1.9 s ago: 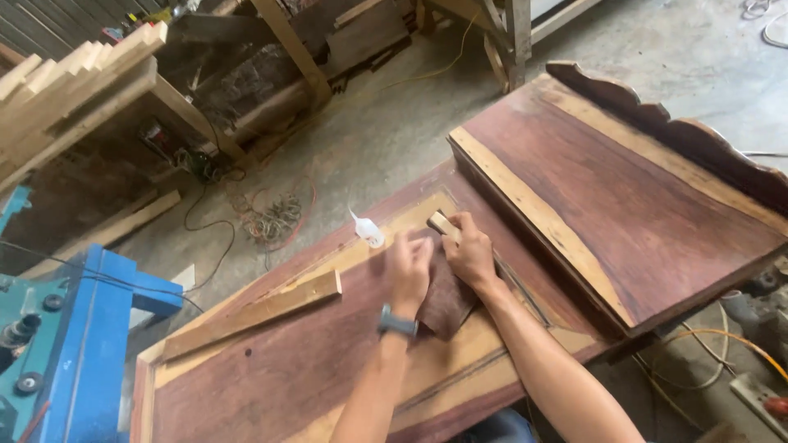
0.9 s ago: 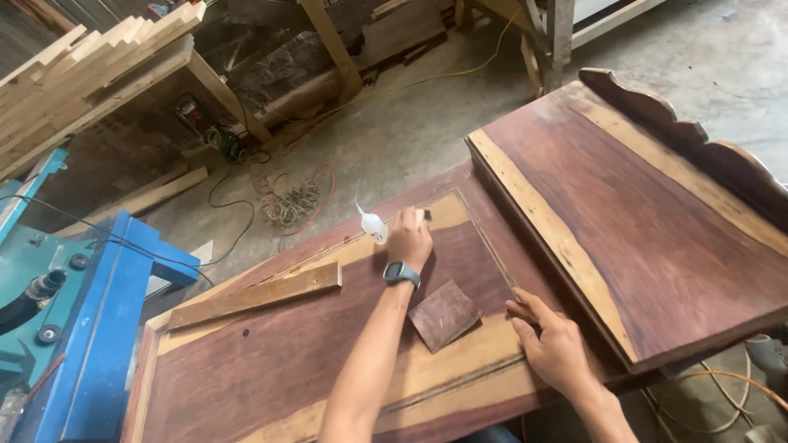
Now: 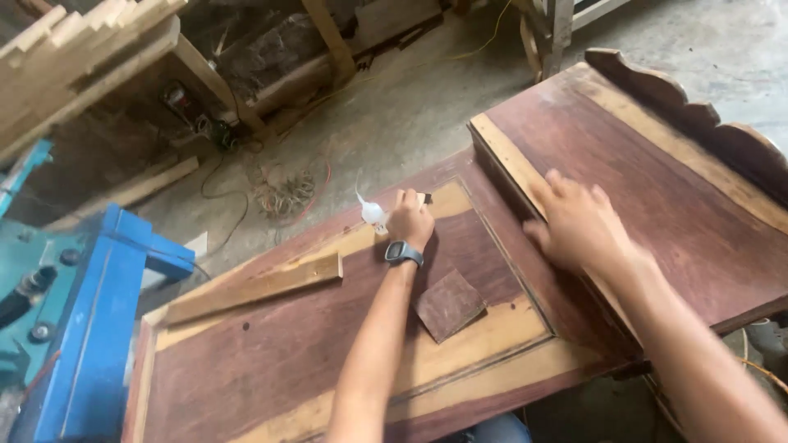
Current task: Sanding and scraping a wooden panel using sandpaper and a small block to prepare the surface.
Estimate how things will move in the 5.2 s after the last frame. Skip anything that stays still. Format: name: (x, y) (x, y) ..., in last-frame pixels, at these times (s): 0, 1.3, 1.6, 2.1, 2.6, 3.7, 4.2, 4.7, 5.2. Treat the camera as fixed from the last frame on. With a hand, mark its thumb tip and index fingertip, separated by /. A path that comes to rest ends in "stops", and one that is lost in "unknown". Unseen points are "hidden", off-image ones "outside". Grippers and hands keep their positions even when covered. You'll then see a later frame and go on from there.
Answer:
left hand: (421, 209)/(417, 202) (423, 196)/(419, 190) (426, 208)/(423, 203) (423, 194)/(420, 189) (426, 200)/(421, 194) (422, 199)/(419, 193) (430, 195)/(427, 190) (432, 211)/(431, 206) (429, 211)/(430, 205)
right hand: (532, 231)/(532, 182) (490, 187)/(501, 153) (498, 182)/(500, 151) (495, 185)/(501, 150) (506, 208)/(502, 152) (512, 208)/(501, 150) stops

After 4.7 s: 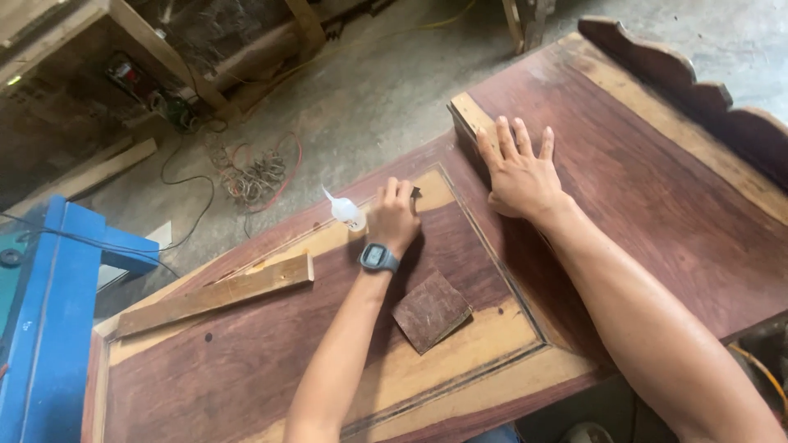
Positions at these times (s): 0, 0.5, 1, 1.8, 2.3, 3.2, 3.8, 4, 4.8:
small wooden sanding block: (412, 194) (412, 195) (405, 190) (410, 192) (412, 185) (407, 172) (406, 190) (405, 175) (399, 179)
left hand: (411, 202)/(409, 196) (407, 203)/(408, 196) (406, 198)/(401, 186) (408, 200)/(407, 192) (411, 192)/(409, 186) (405, 178)/(403, 169) (408, 200)/(405, 188) (404, 181)/(403, 169) (401, 187)/(396, 181)

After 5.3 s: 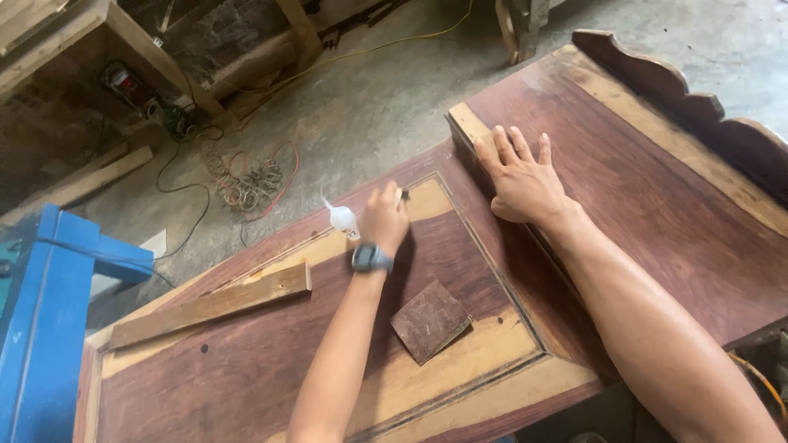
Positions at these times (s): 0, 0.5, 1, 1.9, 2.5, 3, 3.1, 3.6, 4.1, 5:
small wooden sanding block: (400, 196) (401, 203) (383, 253) (362, 274) stops
left hand: (401, 203)/(400, 195) (402, 209)/(400, 195) (393, 254)/(385, 243) (347, 231)/(328, 198) (358, 233)/(342, 212) stops

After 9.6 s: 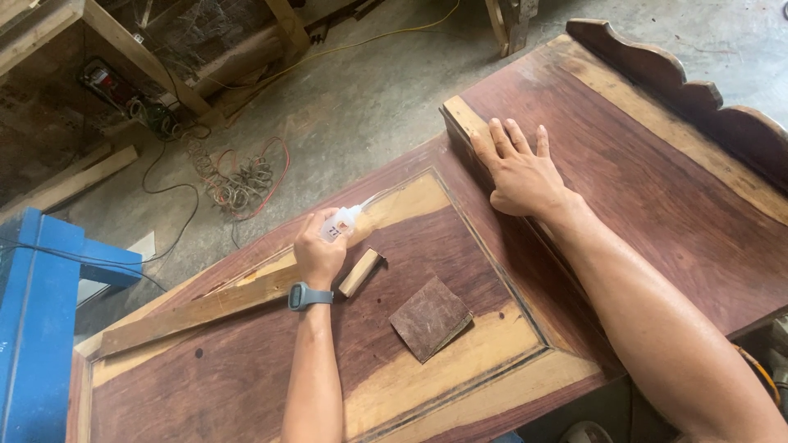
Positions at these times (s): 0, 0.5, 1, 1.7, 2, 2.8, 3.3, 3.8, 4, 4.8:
small white plastic glue bottle: (340, 221) (348, 218) (347, 219) (347, 219) (347, 219) (323, 215) stops
small wooden sanding block: (359, 272) (359, 272) (359, 272) (359, 272) (359, 272) (359, 272) (359, 272) (442, 213) (444, 203) (408, 207)
left hand: (351, 233)/(338, 213) (358, 228)/(346, 208) (356, 228)/(345, 209) (356, 229)/(345, 210) (356, 229)/(345, 210) (338, 222)/(318, 208) (342, 217)/(320, 208) (342, 210)/(317, 199) (343, 209)/(316, 197) (344, 209)/(322, 202)
right hand: (507, 194)/(477, 134) (506, 194)/(477, 135) (507, 195)/(477, 134) (509, 195)/(477, 135) (508, 196)/(477, 135) (489, 209)/(480, 146) (380, 317)/(380, 268) (439, 255)/(449, 247) (442, 231)/(446, 194) (399, 215)/(407, 204)

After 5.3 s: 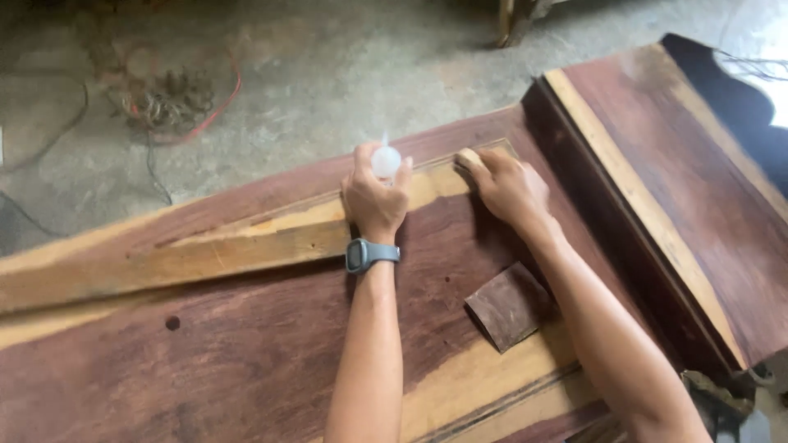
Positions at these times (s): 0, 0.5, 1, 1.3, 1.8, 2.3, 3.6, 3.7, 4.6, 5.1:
small wooden sanding block: (469, 161) (465, 158) (470, 179) (476, 156) (490, 166) (489, 160) (481, 143) (482, 154) (488, 158) (488, 146)
right hand: (464, 162)/(466, 153) (466, 162)/(466, 151) (472, 182)/(473, 175) (476, 153)/(478, 157) (490, 179)/(499, 165) (485, 176)/(495, 162) (482, 161)/(485, 141) (478, 172)/(483, 156) (498, 179)/(497, 166) (487, 161)/(493, 151)

